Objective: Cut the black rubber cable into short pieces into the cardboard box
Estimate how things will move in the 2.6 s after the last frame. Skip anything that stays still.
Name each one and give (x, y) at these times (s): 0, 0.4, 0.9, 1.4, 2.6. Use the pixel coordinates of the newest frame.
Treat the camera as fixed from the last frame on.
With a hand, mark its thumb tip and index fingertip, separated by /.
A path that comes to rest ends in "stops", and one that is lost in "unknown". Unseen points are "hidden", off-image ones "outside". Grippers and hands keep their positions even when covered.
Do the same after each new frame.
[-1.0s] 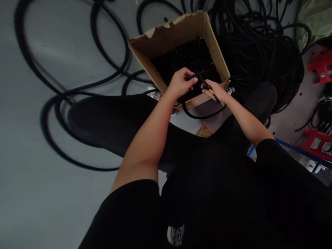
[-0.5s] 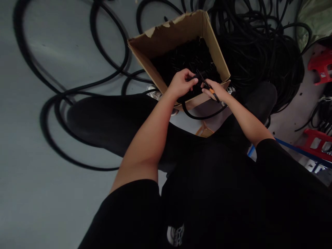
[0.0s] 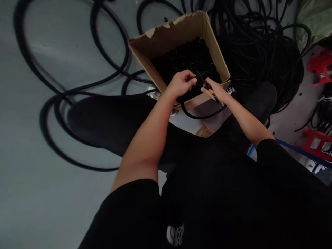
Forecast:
left hand: (203, 78)/(197, 80) (200, 76)/(196, 81) (199, 76)/(197, 80) (196, 76)/(195, 78) (199, 83)/(198, 85)

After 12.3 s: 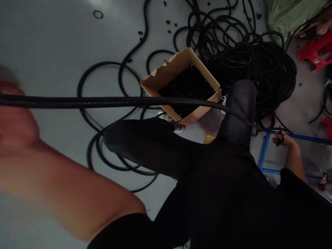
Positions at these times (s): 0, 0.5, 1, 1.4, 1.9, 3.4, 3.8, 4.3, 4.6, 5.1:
black and orange scissors: (280, 138) (300, 107) (205, 92) (198, 98) stops
long black rubber cable: (135, 102) (123, 86) (178, 91) (181, 98) (184, 100) (185, 102) (179, 97) (185, 101) stops
right hand: (275, 134)/(278, 131) (283, 103)/(283, 102) (198, 98)/(200, 94) (197, 103)/(196, 100) (193, 105)/(197, 104) (197, 104)/(197, 104) (196, 103)/(198, 103) (193, 105)/(194, 103) (195, 105)/(195, 103) (195, 103)/(198, 103)

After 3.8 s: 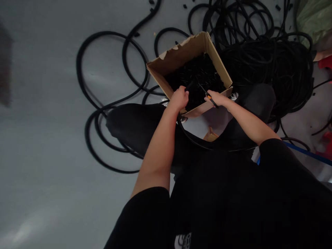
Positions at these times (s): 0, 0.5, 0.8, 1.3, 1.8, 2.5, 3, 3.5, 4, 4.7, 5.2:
black and orange scissors: (208, 96) (205, 97) (205, 96) (206, 95) (206, 97) (206, 98) (204, 98) (205, 99) (204, 98) (201, 98) (199, 100)
long black rubber cable: (187, 89) (193, 94) (193, 95) (193, 93) (192, 93) (190, 92) (193, 95) (194, 95) (191, 94) (175, 82) (167, 76)
left hand: (187, 93)/(187, 89) (194, 95)/(196, 96) (193, 97)/(195, 96) (193, 95)/(194, 94) (192, 96)/(192, 94) (189, 94)/(189, 92) (195, 97)/(195, 98) (195, 98)/(197, 99) (192, 97)/(192, 93) (177, 88)/(175, 85) (171, 82)/(167, 79)
right hand: (205, 99)/(207, 99) (201, 100)/(204, 99) (203, 100)/(204, 99) (204, 99)/(208, 99) (204, 100)/(207, 101) (205, 101)/(206, 101) (203, 103)/(204, 102) (203, 103)/(203, 101) (203, 100)/(204, 100) (203, 102)/(200, 98) (203, 102)/(200, 97)

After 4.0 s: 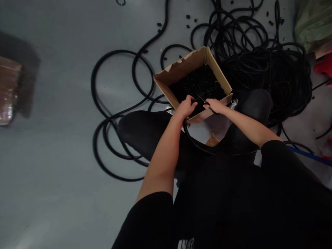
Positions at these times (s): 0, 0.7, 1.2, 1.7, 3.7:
black and orange scissors: (206, 104) (203, 104) (202, 106) (208, 123) (213, 117)
long black rubber cable: (194, 101) (180, 90) (172, 86) (175, 87) (202, 119)
open cardboard box: (193, 84) (193, 84) (189, 82) (196, 98) (194, 94)
left hand: (195, 103)/(194, 100) (181, 96)/(179, 93) (176, 90)/(173, 88) (179, 92)/(176, 91) (199, 121)/(201, 119)
right hand: (205, 106)/(206, 106) (205, 108)/(203, 104) (205, 108)/(202, 104) (211, 125)/(207, 122) (207, 119)/(210, 119)

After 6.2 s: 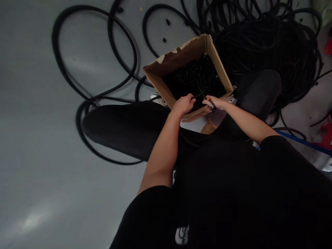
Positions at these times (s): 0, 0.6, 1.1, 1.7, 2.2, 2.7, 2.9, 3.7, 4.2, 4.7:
right hand: (201, 103)/(204, 103) (201, 104)/(204, 103) (203, 104)/(206, 105) (206, 108)/(207, 109) (205, 105)/(207, 108) (204, 105)/(207, 107) (202, 106)/(204, 105) (202, 105)/(205, 106) (204, 107)/(205, 108) (203, 110)/(203, 107)

